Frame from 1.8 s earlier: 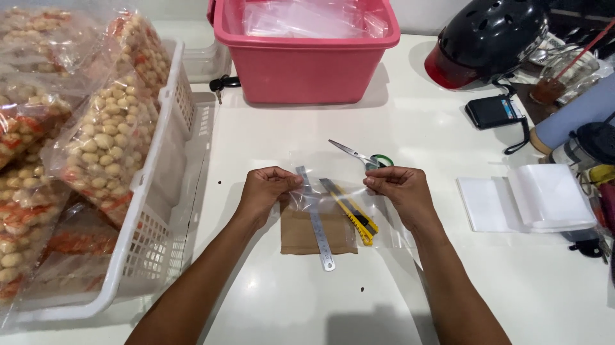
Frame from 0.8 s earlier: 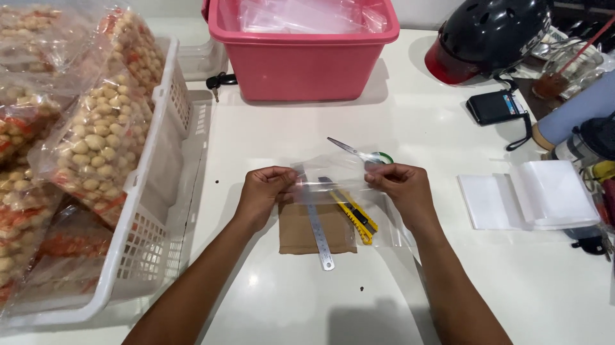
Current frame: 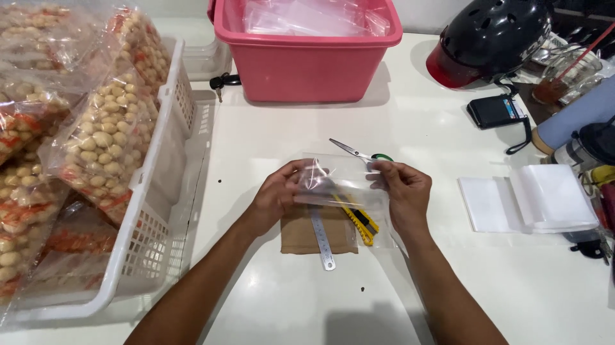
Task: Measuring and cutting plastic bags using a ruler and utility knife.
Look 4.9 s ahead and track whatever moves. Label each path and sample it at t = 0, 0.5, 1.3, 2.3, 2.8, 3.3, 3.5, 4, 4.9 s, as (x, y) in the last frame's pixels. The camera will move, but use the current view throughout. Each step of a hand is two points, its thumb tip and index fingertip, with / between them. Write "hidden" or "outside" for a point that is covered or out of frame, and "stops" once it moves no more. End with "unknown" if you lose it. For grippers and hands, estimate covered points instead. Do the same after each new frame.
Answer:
clear plastic bag: (340, 180) (333, 178) (336, 182) (319, 162) (327, 172) (321, 167) (334, 183) (337, 188) (346, 242)
left hand: (297, 182)/(316, 162) (310, 181)/(306, 170) (313, 180)/(313, 181) (295, 170)/(296, 168) (299, 180)/(301, 178) (294, 176)/(296, 175) (310, 181)/(311, 183) (319, 193)/(316, 180) (328, 204)/(332, 201)
right hand: (384, 159)/(375, 164) (354, 186)/(361, 160) (352, 183)/(366, 157) (374, 166)/(373, 150) (319, 200)/(320, 195) (365, 170)/(364, 161) (394, 180)/(362, 158) (364, 181)/(367, 172) (352, 216)/(348, 216)

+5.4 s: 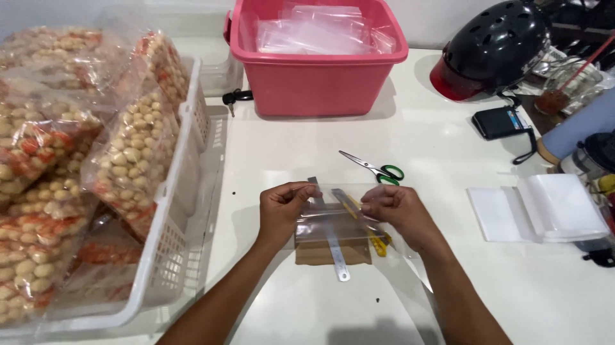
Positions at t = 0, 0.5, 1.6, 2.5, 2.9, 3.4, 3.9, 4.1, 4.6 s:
clear plastic bag: (341, 213) (366, 22) hidden hidden hidden hidden hidden hidden hidden
clear plastic bag: (403, 235) (403, 235) (403, 235) (403, 235) (390, 235) (367, 227) (363, 232) (363, 234) (352, 237)
steel ruler: (330, 231) (330, 231) (330, 231) (284, 238) (289, 240) (289, 240) (290, 243) (275, 247) (275, 247)
yellow utility knife: (365, 223) (365, 223) (365, 219) (406, 193) (395, 195) (372, 198) (374, 199) (372, 200) (354, 204)
brown cardboard piece: (332, 236) (332, 236) (332, 236) (343, 230) (349, 237) (352, 234) stops
left hand: (317, 187)/(319, 183) (292, 169)/(301, 161) (319, 252)/(323, 187) (327, 236)/(327, 202) (338, 238)/(336, 208) (340, 231)/(335, 203) (338, 254)/(339, 195) (327, 277)/(330, 193) (332, 271)/(333, 200)
right hand: (363, 209)/(363, 194) (401, 20)/(403, 14) (363, 228)/(376, 219) (390, 222)/(410, 203) (379, 227)/(398, 202) (357, 230)/(376, 205) (358, 228)/(375, 212) (357, 231)/(375, 212) (343, 232)/(360, 212)

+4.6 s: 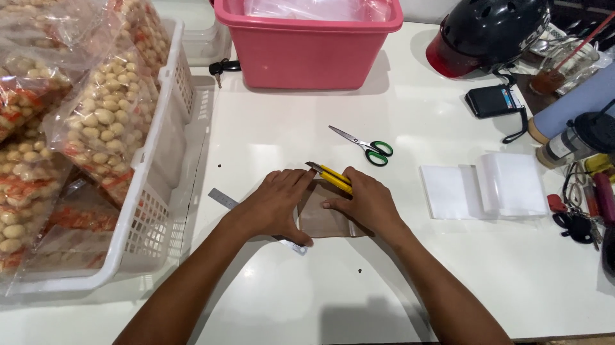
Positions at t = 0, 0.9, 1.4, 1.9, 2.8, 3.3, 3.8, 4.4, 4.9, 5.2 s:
steel ruler: (258, 221) (258, 221) (258, 221) (258, 221) (258, 223) (253, 231) (282, 244) (290, 240) stops
yellow utility knife: (336, 179) (352, 178) (403, 166) (426, 161) (364, 180) stops
folded stack of white plastic bags: (484, 188) (484, 188) (487, 189) (515, 192) (507, 195) stops
left hand: (313, 245)/(316, 175) (322, 221)/(318, 162) (326, 222)/(323, 196) (326, 220)/(323, 196) (259, 236)/(265, 222) (259, 239)/(260, 230) (303, 258)/(315, 244) (322, 271)/(326, 269) (318, 269)/(334, 272) (316, 269)/(329, 274)
right hand: (325, 208)/(343, 188) (338, 211)/(357, 192) (397, 191)/(404, 186) (416, 183)/(426, 177) (351, 204)/(365, 197) (350, 204)/(366, 197) (351, 204)/(366, 197) (351, 204)/(364, 197) (348, 202)/(369, 197) (348, 203)/(369, 197)

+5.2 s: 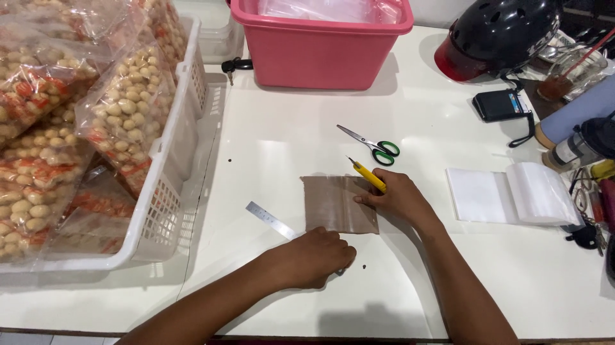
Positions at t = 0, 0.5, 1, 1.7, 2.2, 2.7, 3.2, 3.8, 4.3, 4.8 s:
steel ruler: (295, 238) (304, 234) (294, 241) (264, 246) (240, 246) (305, 224) (344, 215) (351, 215) stops
left hand: (322, 263)/(334, 268) (319, 261)/(331, 265) (321, 267)/(340, 266) (310, 256)/(318, 251) (296, 247)/(300, 242) (300, 167)/(294, 163) (328, 177)/(332, 154) (362, 216)/(354, 181) (359, 221)/(355, 186) (365, 225)/(360, 188)
right hand: (354, 199)/(376, 194) (354, 199)/(377, 194) (354, 199)/(376, 194) (357, 200)/(370, 193) (356, 201)/(370, 193) (357, 200)/(372, 193) (359, 199)/(374, 192) (363, 196)/(374, 192) (370, 198)/(375, 190) (370, 196)/(376, 190)

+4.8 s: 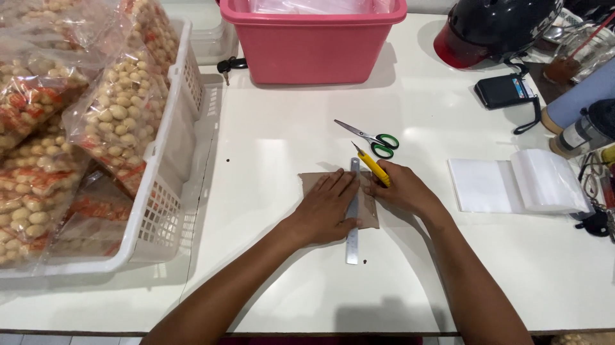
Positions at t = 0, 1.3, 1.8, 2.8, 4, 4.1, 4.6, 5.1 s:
yellow utility knife: (375, 168) (384, 162) (400, 173) (375, 195) (382, 196) (382, 197) (376, 195) (383, 245)
left hand: (364, 220)/(357, 183) (370, 225)/(363, 184) (372, 228)/(361, 184) (373, 237)/(362, 186) stops
right hand: (369, 191)/(375, 185) (374, 188)/(378, 180) (396, 188)/(402, 166) (373, 210)/(374, 184) (379, 213)/(383, 187) (380, 212)/(384, 187) (375, 212)/(376, 186) (384, 261)/(381, 229)

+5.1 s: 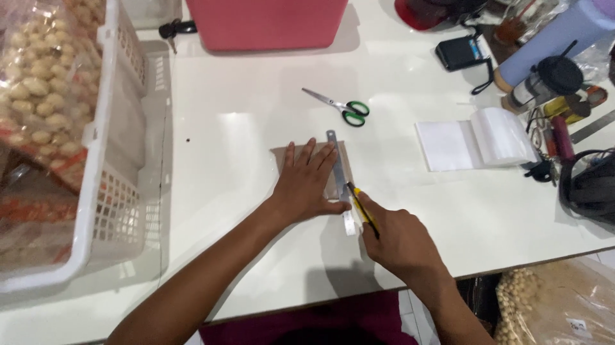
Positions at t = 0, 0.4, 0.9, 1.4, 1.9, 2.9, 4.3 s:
clear plastic bag: (320, 172) (320, 172) (320, 172) (320, 172) (320, 172) (316, 171) (304, 170)
steel ruler: (340, 182) (340, 182) (339, 181) (340, 179) (340, 180) (332, 176) (324, 180)
yellow utility knife: (363, 210) (371, 216) (353, 160) (366, 219) (355, 120) (354, 121) (357, 127)
left hand: (351, 206)/(335, 152) (349, 207)/(334, 149) (350, 207)/(334, 148) (350, 205)/(334, 152) (351, 204)/(335, 150) (345, 199)/(325, 148) (333, 204)/(318, 144)
right hand: (366, 225)/(360, 195) (378, 230)/(368, 194) (355, 175)/(351, 147) (372, 238)/(365, 209) (353, 142)/(362, 122) (341, 150)/(364, 125) (344, 181)/(360, 127)

